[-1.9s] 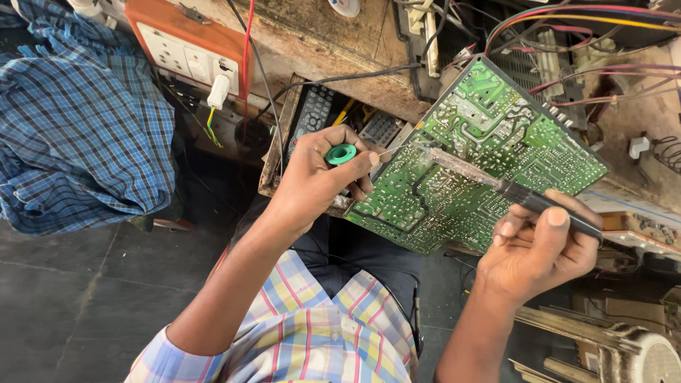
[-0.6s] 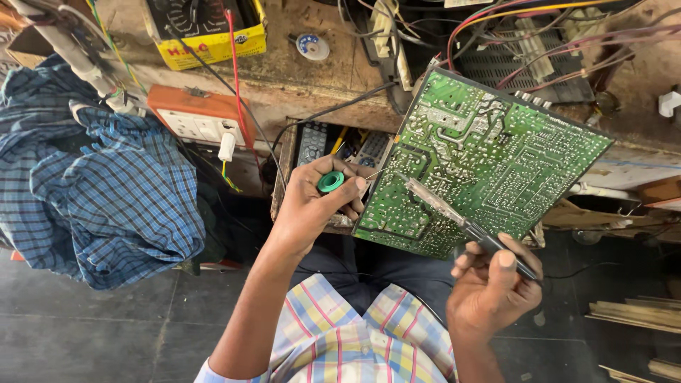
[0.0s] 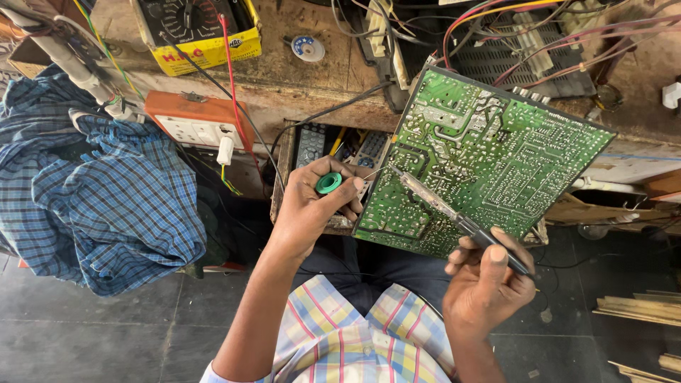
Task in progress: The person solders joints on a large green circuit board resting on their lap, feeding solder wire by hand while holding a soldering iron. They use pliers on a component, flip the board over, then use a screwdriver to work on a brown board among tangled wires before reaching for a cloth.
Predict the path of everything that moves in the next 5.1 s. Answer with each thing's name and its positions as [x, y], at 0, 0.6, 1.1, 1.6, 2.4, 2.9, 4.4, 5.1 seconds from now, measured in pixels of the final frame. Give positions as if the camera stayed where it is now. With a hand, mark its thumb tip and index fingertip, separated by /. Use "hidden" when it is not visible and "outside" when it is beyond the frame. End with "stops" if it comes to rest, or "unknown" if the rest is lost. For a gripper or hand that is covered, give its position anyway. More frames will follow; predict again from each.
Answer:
black-handled soldering iron: [462, 221] [450, 229] [442, 233] [442, 232] [458, 229] [452, 226] [494, 171] [489, 160]
left hand: [357, 181]/[355, 184] [359, 180]/[360, 182] [360, 179]/[362, 181] [362, 178]/[365, 180] [369, 179]/[372, 181] [371, 179]/[372, 180] [361, 176]/[359, 182] [361, 177]/[360, 183]
right hand: [496, 250]/[493, 234] [474, 263]/[477, 243] [459, 268]/[470, 251] [459, 271]/[472, 251] [480, 265]/[486, 248] [474, 261]/[484, 242] [562, 177]/[550, 173] [544, 156]/[533, 156]

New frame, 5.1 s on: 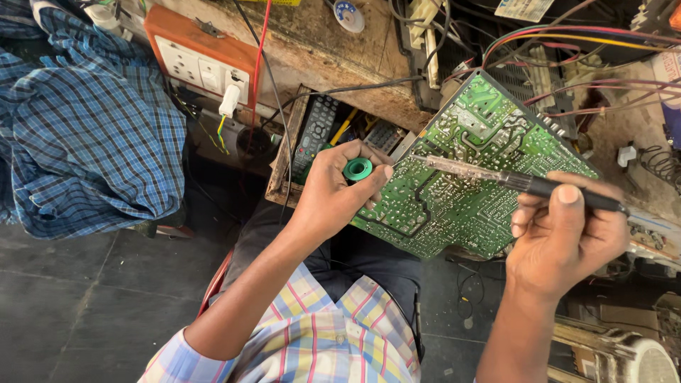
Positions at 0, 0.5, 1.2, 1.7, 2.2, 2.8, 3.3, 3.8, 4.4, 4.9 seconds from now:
green solder wire spool: [358, 169] [361, 170] [356, 169] [397, 162] [424, 153] [425, 152] [429, 153] [429, 152] stops
black-handled soldering iron: [513, 181] [520, 173] [572, 213] [549, 235] [521, 213] [512, 213] [503, 218] stops
left hand: [388, 170]/[383, 175] [391, 171]/[385, 175] [389, 168]/[384, 172] [432, 168]/[420, 162] [455, 158]/[441, 151] [456, 157]/[445, 150] [460, 157]/[448, 151] [460, 156]/[447, 150] stops
right hand: [567, 189]/[554, 187] [569, 173]/[564, 172] [644, 244]/[629, 236] [589, 274]/[577, 258] [553, 248]/[545, 233] [535, 249]/[537, 234] [517, 254]/[526, 240] [516, 256]/[524, 238] stops

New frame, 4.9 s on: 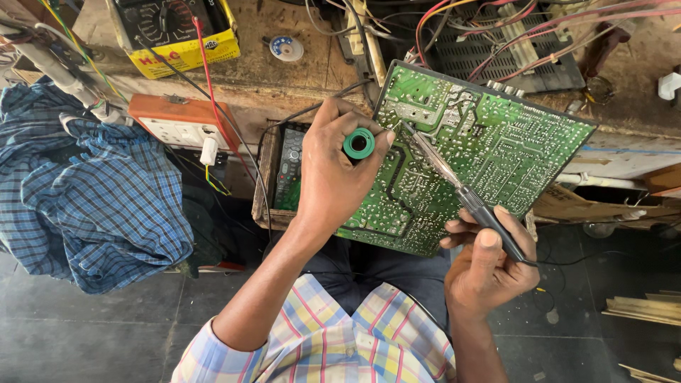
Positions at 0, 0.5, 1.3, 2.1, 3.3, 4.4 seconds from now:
green solder wire spool: [359, 144] [355, 146] [354, 146] [360, 150] [377, 145] [384, 142]
black-handled soldering iron: [466, 195] [464, 198] [463, 201] [480, 203] [473, 201] [473, 203]
left hand: [391, 138]/[376, 137] [387, 142]/[373, 137] [386, 142]/[373, 138] [387, 146]/[376, 138] [402, 141]/[389, 134] [405, 135]/[391, 131]
right hand: [487, 232]/[494, 212] [486, 237]/[494, 215] [480, 239]/[492, 217] [499, 245]/[514, 223] [494, 240]/[499, 219] [493, 240]/[500, 219]

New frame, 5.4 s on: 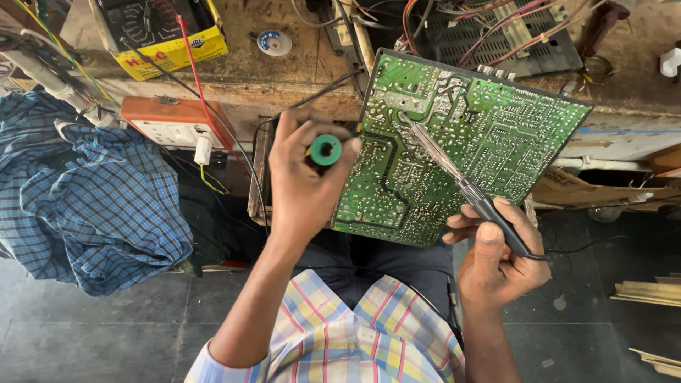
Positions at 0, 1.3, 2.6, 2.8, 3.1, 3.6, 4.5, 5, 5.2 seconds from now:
green solder wire spool: [326, 150] [298, 165] [299, 166] [299, 164] [314, 167] [328, 167] [269, 90] [296, 44] [297, 46]
black-handled soldering iron: [466, 187] [468, 185] [492, 184] [553, 194] [658, 219] [670, 224] outside outside outside
left hand: [355, 144]/[344, 137] [328, 165]/[321, 156] [326, 165]/[321, 155] [328, 165]/[322, 154] [338, 167]/[330, 153] [351, 171]/[345, 161] [290, 101]/[277, 76] [300, 58]/[293, 41] [292, 55]/[295, 40]
right hand: [490, 227]/[497, 201] [496, 226]/[505, 198] [522, 230]/[530, 204] [588, 246]/[595, 222] outside/[675, 254] outside outside unknown

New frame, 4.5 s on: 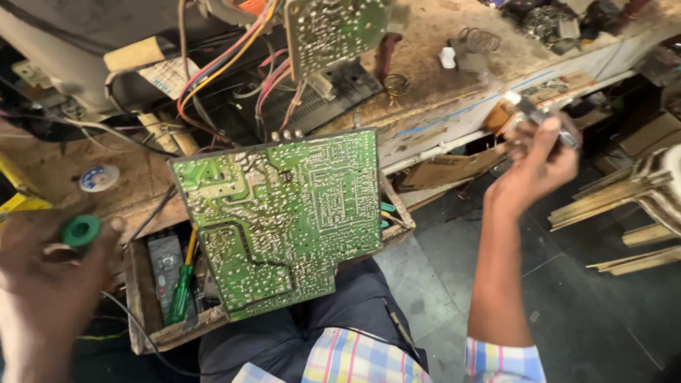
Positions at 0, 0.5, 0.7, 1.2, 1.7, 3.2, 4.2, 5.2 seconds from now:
large green and brown circuit board: [285, 220] [285, 220] [285, 220] [285, 220] [283, 211] [116, 369] [138, 277] [196, 256]
green solder wire spool: [80, 231] [100, 173] [106, 173] [89, 176] stops
black-handled soldering iron: [532, 112] [529, 83] [528, 71] [526, 38] [511, 46] hidden hidden hidden
yellow screwdriver with green handle: [187, 266] [187, 266] [187, 266] [187, 266] hidden hidden hidden [423, 298]
left hand: [114, 228]/[90, 211] [114, 182]/[97, 171] [106, 181]/[102, 168] [120, 193]/[113, 192] [190, 207]/[227, 200] outside [194, 374]/[55, 323] [300, 300]/[243, 276]

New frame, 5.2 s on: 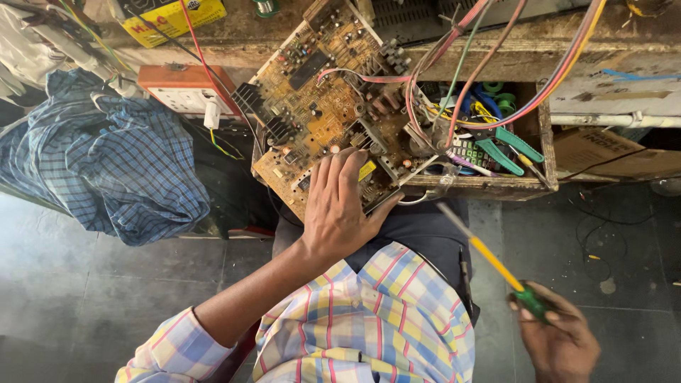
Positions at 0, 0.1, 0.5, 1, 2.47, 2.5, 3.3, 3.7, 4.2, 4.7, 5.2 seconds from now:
large green and brown circuit board: [330, 112] [332, 112] [344, 121] [344, 121] [344, 121] [344, 121] [348, 101] [349, 112] stops
yellow screwdriver with green handle: [498, 264] [519, 266] [482, 254] [448, 282] [444, 169] [444, 169] [445, 174] [445, 174] [444, 175] [442, 236] [467, 262]
left hand: [396, 198]/[362, 149] [399, 202]/[364, 151] [417, 229]/[412, 193] [408, 197]/[407, 211] [349, 86]/[381, 35] [347, 86]/[381, 29] [360, 152]/[382, 55] [360, 152]/[376, 51] [344, 95]/[378, 43] [367, 174]/[371, 158] [304, 210]/[309, 197]
right hand: [563, 317]/[535, 290] [578, 328]/[553, 298] [555, 315]/[532, 286] [486, 318]/[477, 288] [469, 218]/[478, 194] [469, 217]/[478, 194] [467, 221]/[475, 197] [466, 221]/[476, 197] [466, 224]/[472, 199] [487, 288]/[482, 260] [447, 273]/[447, 246]

